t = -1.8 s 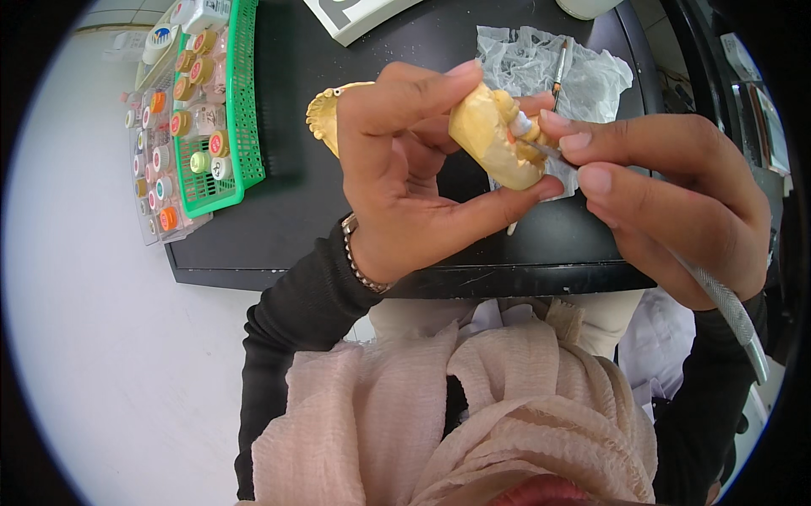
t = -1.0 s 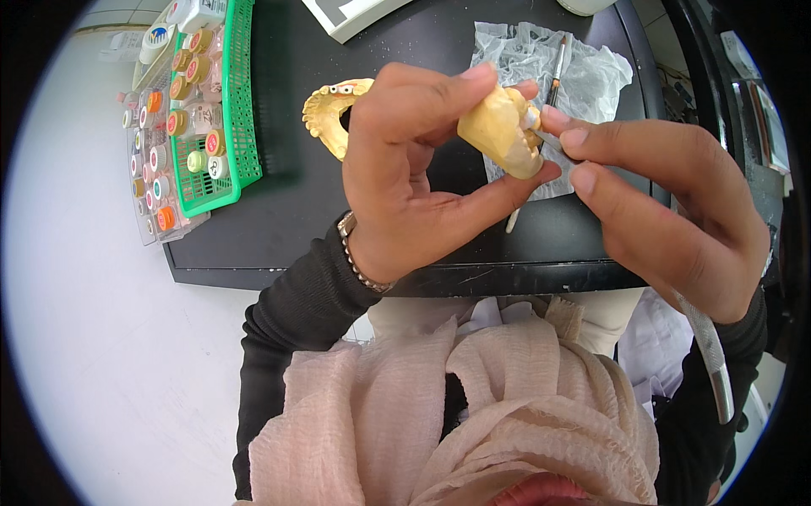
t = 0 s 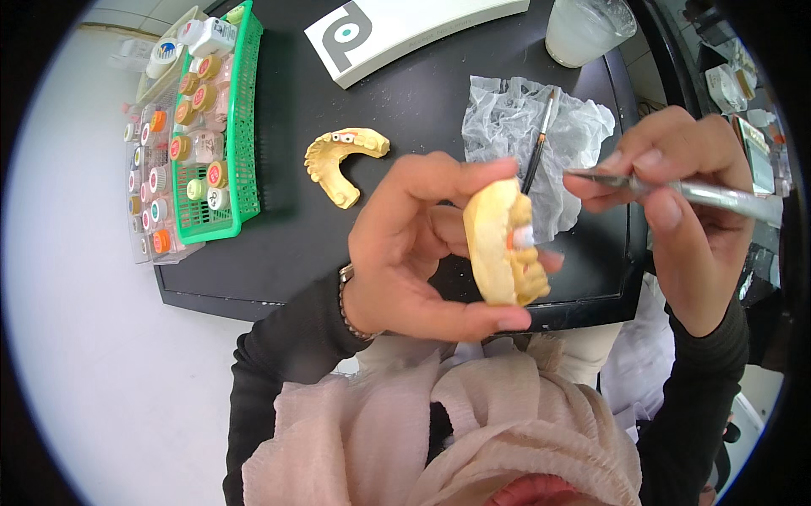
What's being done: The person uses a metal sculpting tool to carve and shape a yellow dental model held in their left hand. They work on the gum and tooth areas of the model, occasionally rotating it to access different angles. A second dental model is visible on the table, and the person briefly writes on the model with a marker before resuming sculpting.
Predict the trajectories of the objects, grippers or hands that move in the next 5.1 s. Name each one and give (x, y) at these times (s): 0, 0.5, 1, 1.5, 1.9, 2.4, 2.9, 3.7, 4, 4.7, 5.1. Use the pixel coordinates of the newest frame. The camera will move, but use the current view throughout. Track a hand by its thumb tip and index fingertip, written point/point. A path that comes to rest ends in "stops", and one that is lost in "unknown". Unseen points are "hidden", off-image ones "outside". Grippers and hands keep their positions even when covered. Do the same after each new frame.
yellow dental model with one white tooth: (502, 243) (517, 239) (494, 232) (495, 221) (497, 219) (497, 220) (511, 231) (519, 233) (518, 231) (516, 240) (514, 240)
metal sculpting knife: (691, 192) (662, 261) (637, 272) (633, 276) (635, 281) (634, 283) (677, 199) (690, 228) (667, 263) (649, 256) (645, 257)
left hand: (516, 338)/(494, 144) (517, 321)/(516, 165) (497, 248)/(517, 162) (505, 244)/(516, 169) (514, 248)/(516, 167) (520, 252)/(516, 168) (495, 260)/(523, 160) (509, 320)/(515, 162) (507, 296)/(518, 161) (512, 284)/(508, 163) (518, 279)/(507, 166)
right hand: (659, 210)/(649, 168) (621, 315)/(649, 247) (591, 297)/(600, 244) (571, 292)/(588, 241) (567, 293)/(583, 245) (569, 292)/(578, 247) (692, 199)/(668, 176) (675, 251)/(679, 204) (613, 289)/(637, 239) (602, 272)/(615, 241) (599, 274)/(612, 243)

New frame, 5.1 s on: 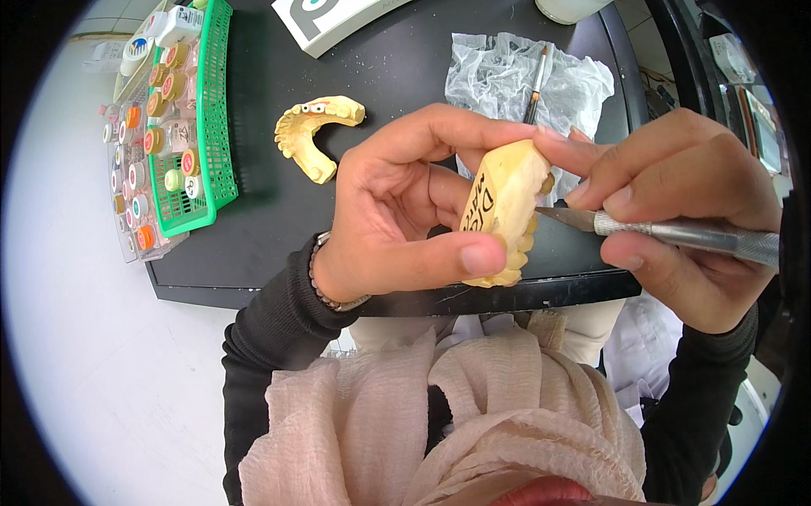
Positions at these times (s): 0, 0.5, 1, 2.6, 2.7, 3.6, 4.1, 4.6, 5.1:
yellow dental model with one white tooth: (506, 209) (503, 210) (509, 210) (478, 174) (480, 176) (490, 170) (485, 166) (485, 165) (486, 156)
metal sculpting knife: (665, 231) (663, 230) (678, 209) (702, 217) (692, 247) (644, 293) (659, 274) (661, 265) (717, 87)
left hand: (508, 259)/(496, 124) (502, 255)/(494, 123) (506, 255)/(501, 124) (508, 221)/(421, 112) (509, 221)/(423, 114) (525, 211)/(454, 131) (527, 252)/(425, 129) (523, 234)/(430, 124) (516, 217)/(427, 78)
right hand: (609, 250)/(625, 212) (614, 242)/(626, 213) (637, 227)/(646, 191) (622, 252)/(650, 180) (610, 260)/(641, 190) (565, 241)/(573, 204) (563, 237)/(579, 197) (566, 232)/(583, 191) (729, 72)/(676, 58)

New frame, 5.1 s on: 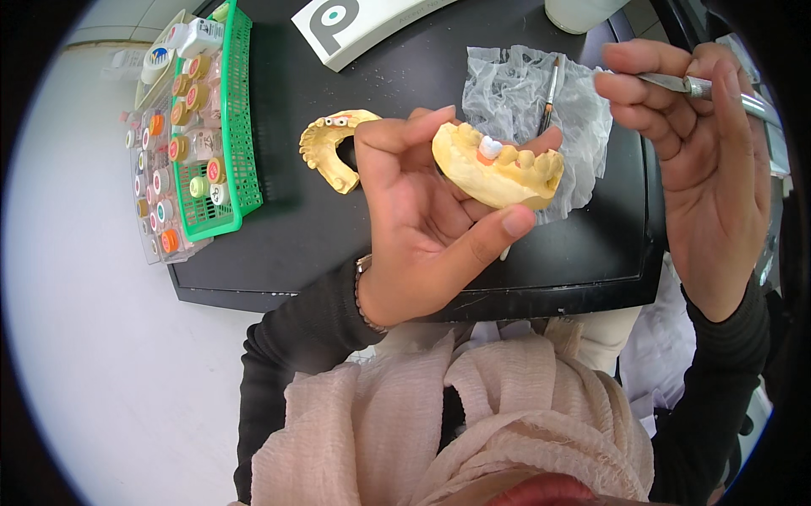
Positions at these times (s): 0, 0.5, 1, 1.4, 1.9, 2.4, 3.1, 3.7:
yellow dental model with one white tooth: (497, 171) (523, 262) (500, 219) (501, 214) (481, 197) (480, 196) (483, 193) (473, 213)
metal sculpting knife: (716, 92) (710, 105) (640, 251) (627, 254) (622, 253) (620, 251) (608, 226) (588, 194)
left hand: (525, 227)/(441, 97) (489, 368)/(539, 151) (483, 202)/(534, 163) (496, 201)/(531, 160) (500, 207)/(534, 149) (494, 204)/(531, 150) (493, 200)/(520, 155) (456, 171)/(530, 163)
right hand: (727, 75)/(675, 66) (735, 108)/(708, 89) (593, 276)/(605, 230) (576, 268)/(579, 230) (565, 264)/(572, 229) (568, 263)/(573, 227) (590, 240)/(593, 197) (597, 141)/(571, 120)

